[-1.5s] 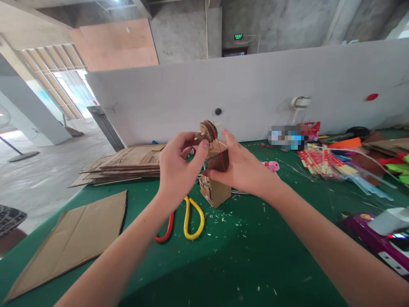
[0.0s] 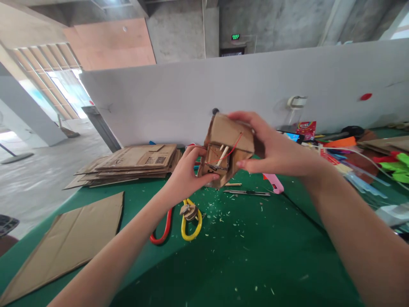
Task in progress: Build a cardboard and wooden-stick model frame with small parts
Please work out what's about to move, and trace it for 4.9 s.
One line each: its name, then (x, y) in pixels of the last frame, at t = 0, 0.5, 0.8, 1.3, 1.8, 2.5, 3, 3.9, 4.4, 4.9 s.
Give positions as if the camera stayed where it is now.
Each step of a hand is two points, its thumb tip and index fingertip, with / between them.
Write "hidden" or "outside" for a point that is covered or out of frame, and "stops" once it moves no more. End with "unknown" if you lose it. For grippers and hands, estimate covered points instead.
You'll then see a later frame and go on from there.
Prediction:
cardboard frame with wooden sticks: (228, 150) (220, 163) (220, 167) (221, 167) (225, 156) (222, 168) (217, 171) (216, 179) (215, 173) (216, 170)
red thread: (237, 142) hidden hidden hidden hidden hidden hidden hidden (263, 161) (261, 151)
left hand: (216, 174)/(211, 157) (217, 174)/(213, 161) (212, 171)/(208, 174) (214, 171)/(210, 176) (213, 177)/(207, 181) (214, 171)/(212, 177) (208, 164)/(204, 168) (284, 64)/(279, 100) (205, 140)/(192, 120) (206, 151)/(208, 147)
right hand: (239, 162)/(227, 117) (233, 162)/(222, 128) (228, 158)/(223, 131) (232, 158)/(225, 129) (240, 143)/(235, 119) (236, 153)/(228, 129) (227, 159)/(221, 134) (213, 176)/(207, 148) (226, 158)/(217, 134) (242, 126)/(221, 134)

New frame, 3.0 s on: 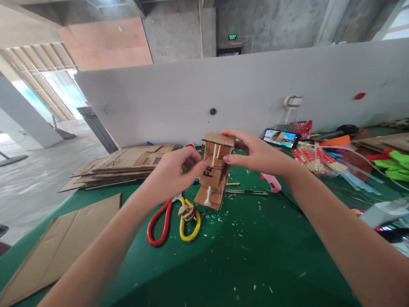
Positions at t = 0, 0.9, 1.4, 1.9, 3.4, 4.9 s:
cardboard frame with wooden sticks: (215, 171) (213, 179) (213, 173) (213, 171) (205, 173) (208, 171)
red thread: hidden hidden (259, 161) (257, 151) (222, 161) (222, 163)
left hand: (205, 164)/(201, 168) (277, 65)/(273, 101) (202, 140)/(188, 121) (203, 152)/(206, 147) (190, 164)/(191, 160) (198, 174)/(201, 162)
right hand: (224, 160)/(218, 134) (210, 177)/(204, 149) (223, 158)/(214, 134) (238, 126)/(218, 134) (234, 192)/(230, 189) (223, 185)/(222, 179)

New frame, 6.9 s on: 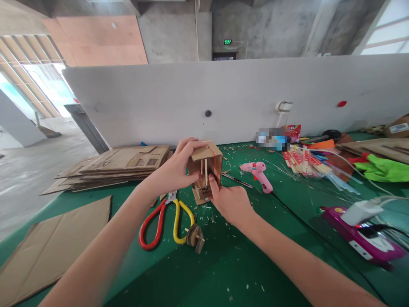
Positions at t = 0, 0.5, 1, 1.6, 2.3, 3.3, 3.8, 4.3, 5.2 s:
left hand: (199, 173)/(209, 146) (192, 168)/(208, 146) (197, 171)/(201, 144) (188, 163)/(197, 144) (190, 158)/(198, 145) (199, 167)/(187, 137) (197, 171)/(185, 150) (208, 177)/(206, 169) (206, 179)/(205, 168)
right hand: (215, 193)/(211, 175) (215, 186)/(212, 173) (257, 155)/(249, 148) (271, 137)/(261, 141) (232, 189)/(230, 194) (224, 168)/(224, 147) (206, 159)/(200, 146) stops

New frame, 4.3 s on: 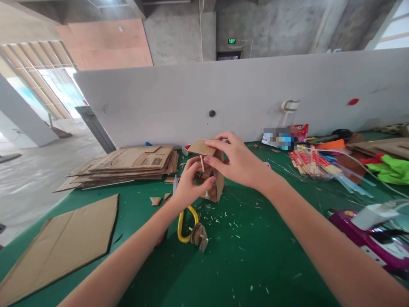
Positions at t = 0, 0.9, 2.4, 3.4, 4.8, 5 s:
cardboard frame with wooden sticks: (208, 171) (209, 170) (216, 167) (209, 193) (202, 170) (201, 171)
slim metal craft knife: (242, 181) (242, 181) (242, 181) (242, 181) (231, 175) (227, 177)
left hand: (213, 177)/(210, 168) (211, 179)/(210, 168) (211, 195)/(217, 176) (219, 187)/(213, 141) (200, 162)/(205, 134) (200, 162)/(205, 135)
right hand: (208, 159)/(205, 144) (209, 159)/(205, 145) (228, 146)/(216, 139) (224, 148)/(208, 146) (239, 175)/(248, 181) (234, 179)/(236, 183)

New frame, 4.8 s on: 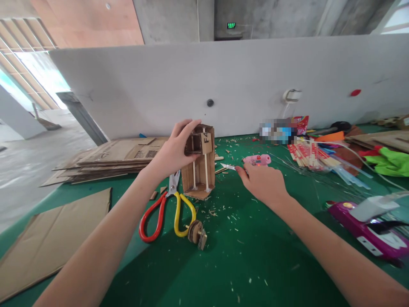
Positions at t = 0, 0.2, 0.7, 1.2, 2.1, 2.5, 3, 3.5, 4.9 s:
cardboard frame with wooden sticks: (199, 162) (198, 163) (204, 170) (204, 171) (203, 169) (200, 169) (201, 168) (205, 170) (207, 167)
slim metal craft knife: (230, 167) (226, 170) (222, 172) (220, 172) (219, 175) (216, 178) (218, 177) stops
left hand: (197, 154)/(202, 122) (197, 154)/(203, 123) (203, 161)/(212, 127) (202, 160)/(211, 129) (200, 160)/(207, 127) (198, 160)/(203, 127) (200, 159)/(205, 127) (204, 160)/(211, 128) (206, 159)/(225, 134)
right hand: (238, 168)/(247, 174) (233, 172)/(235, 175) (230, 173)/(230, 175) (230, 173)/(235, 178) (227, 176)/(234, 181) (224, 179)/(232, 183) (226, 180)/(234, 183) (228, 181)/(236, 183) (226, 181)/(230, 189)

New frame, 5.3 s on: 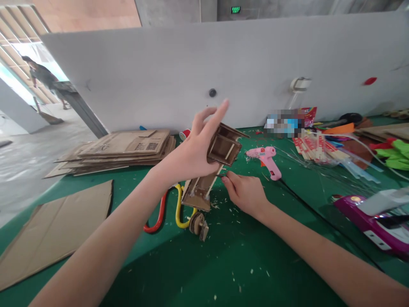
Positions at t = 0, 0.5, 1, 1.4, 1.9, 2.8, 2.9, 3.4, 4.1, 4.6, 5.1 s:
cardboard frame with wooden sticks: (211, 167) (212, 162) (212, 162) (213, 162) (214, 162) (212, 162) (214, 162) (213, 162) (216, 163) (219, 162) (214, 159)
slim metal craft knife: (220, 176) (223, 170) (222, 171) (223, 170) (223, 170) (218, 177) (218, 177) (218, 179) (217, 184) (217, 187) hidden
left hand: (223, 161)/(235, 111) (211, 155)/(213, 128) (210, 156)/(213, 131) (213, 157)/(215, 131) (213, 158)/(215, 131) (212, 156)/(212, 131) (213, 157)/(213, 130) (216, 159)/(215, 131) (220, 163)/(217, 132) (223, 165)/(219, 133) (213, 156)/(209, 130)
right hand: (224, 177)/(229, 185) (224, 174)/(229, 183) (224, 175)/(228, 183) (223, 177)/(229, 184) (223, 176)/(229, 184) (223, 178)/(228, 185) (221, 180)/(227, 186) (222, 180)/(228, 186) (221, 184)/(228, 190) (222, 186)/(229, 192) (225, 183)/(230, 190)

